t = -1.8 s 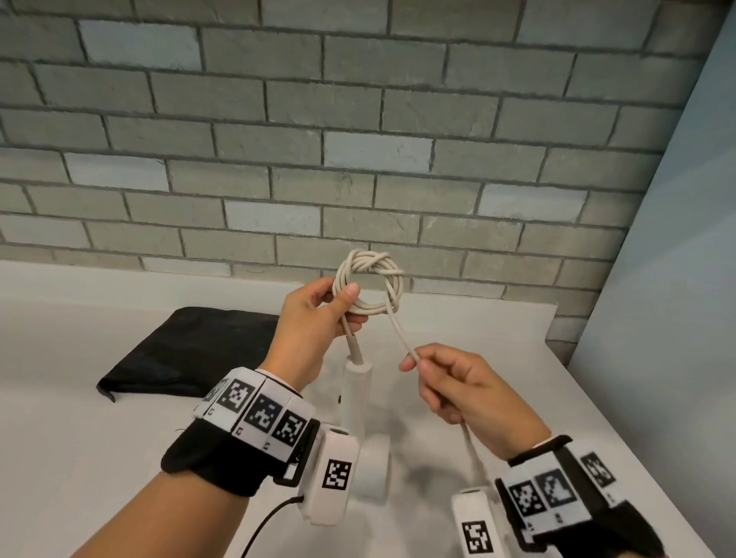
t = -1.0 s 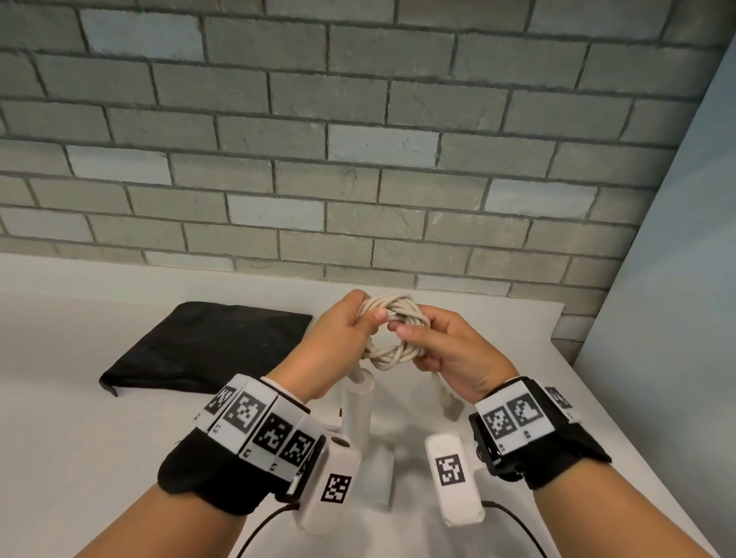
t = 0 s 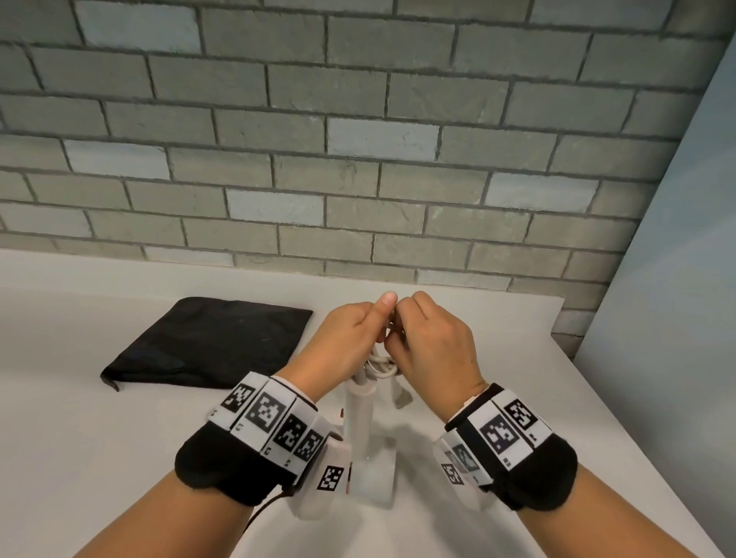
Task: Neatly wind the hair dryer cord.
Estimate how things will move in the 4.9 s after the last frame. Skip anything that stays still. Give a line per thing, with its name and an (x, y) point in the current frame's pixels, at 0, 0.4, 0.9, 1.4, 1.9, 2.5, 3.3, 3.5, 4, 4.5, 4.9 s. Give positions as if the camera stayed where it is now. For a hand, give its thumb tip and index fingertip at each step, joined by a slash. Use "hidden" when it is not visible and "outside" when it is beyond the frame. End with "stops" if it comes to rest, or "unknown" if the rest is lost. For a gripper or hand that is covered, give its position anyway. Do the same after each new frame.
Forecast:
white hair dryer with cord: (360, 412) (357, 420) (356, 421) (353, 415) (350, 410) (338, 406) (348, 403) (344, 404) (344, 409) (336, 397) (316, 412)
left hand: (395, 287)/(382, 336) (397, 292)/(387, 326) (380, 279)/(373, 306) (375, 277)/(372, 306) (373, 278)/(362, 303) (393, 313)/(387, 319) (395, 299)/(392, 317) (394, 302)/(389, 321) (385, 294)/(372, 306) (343, 274)/(345, 299) (323, 282)/(331, 309)
right hand: (397, 337)/(398, 329) (396, 329)/(399, 321) (411, 310)/(406, 328) (417, 296)/(392, 292) (418, 290)/(411, 308) (441, 304)/(430, 305) (437, 284)/(427, 274) (423, 298)/(410, 288) (372, 338)/(373, 311) (395, 392)/(394, 369) (350, 403)/(354, 365)

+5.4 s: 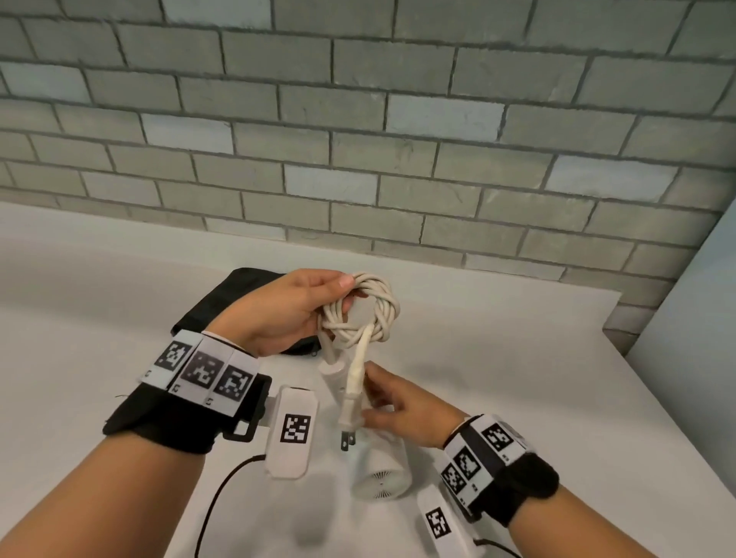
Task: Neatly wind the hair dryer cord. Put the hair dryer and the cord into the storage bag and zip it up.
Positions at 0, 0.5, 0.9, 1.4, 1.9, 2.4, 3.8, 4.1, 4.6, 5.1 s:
white hair dryer with cord: (344, 394) (388, 416) (370, 405) (370, 405) (370, 405) (370, 405) (287, 411) (307, 391) (294, 401) hidden
black zippered storage bag: (239, 297) (239, 297) (239, 297) (238, 278) (225, 305) (235, 346) (254, 428) (263, 401) (220, 411) (271, 424)
left hand: (354, 278)/(371, 297) (341, 378)/(338, 387) (332, 374)/(316, 378) (296, 355)/(296, 349) (313, 377)/(310, 379) (219, 351)/(249, 345) (275, 381)/(302, 335) (248, 382)/(284, 331) (260, 427)/(289, 348) (293, 433)/(302, 424)
right hand: (347, 415)/(338, 371) (410, 421)/(384, 397) (396, 403)/(381, 388) (309, 351)/(318, 342) (330, 383)/(340, 378) (381, 333)/(382, 336) (290, 440)/(249, 382) (330, 410)/(288, 369) (292, 380)/(297, 373) (416, 376)/(420, 369)

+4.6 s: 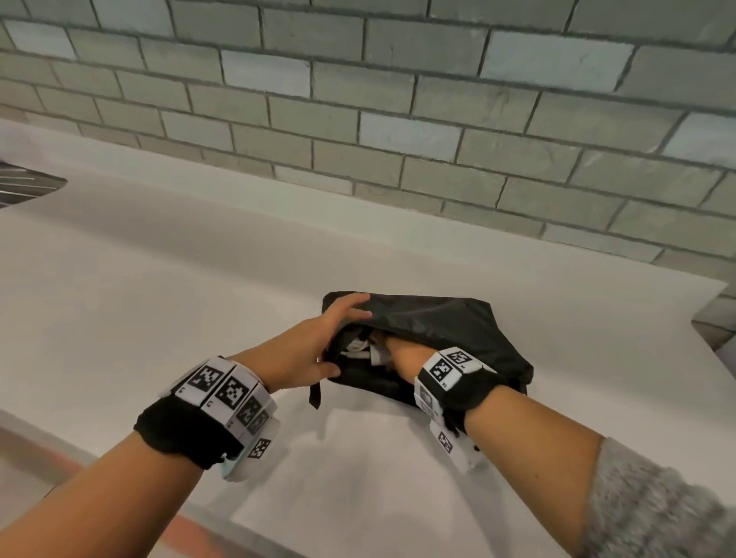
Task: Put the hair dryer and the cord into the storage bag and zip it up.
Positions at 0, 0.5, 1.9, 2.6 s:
black zippered storage bag: (425, 339) (419, 355) (441, 346) (437, 356)
left hand: (340, 371)/(372, 299) (365, 381)/(370, 374) (494, 412)/(484, 415) (339, 376)/(314, 376)
right hand: (367, 331)/(369, 326) (499, 343)/(501, 337) (515, 403)/(517, 407) (530, 414)/(534, 425)

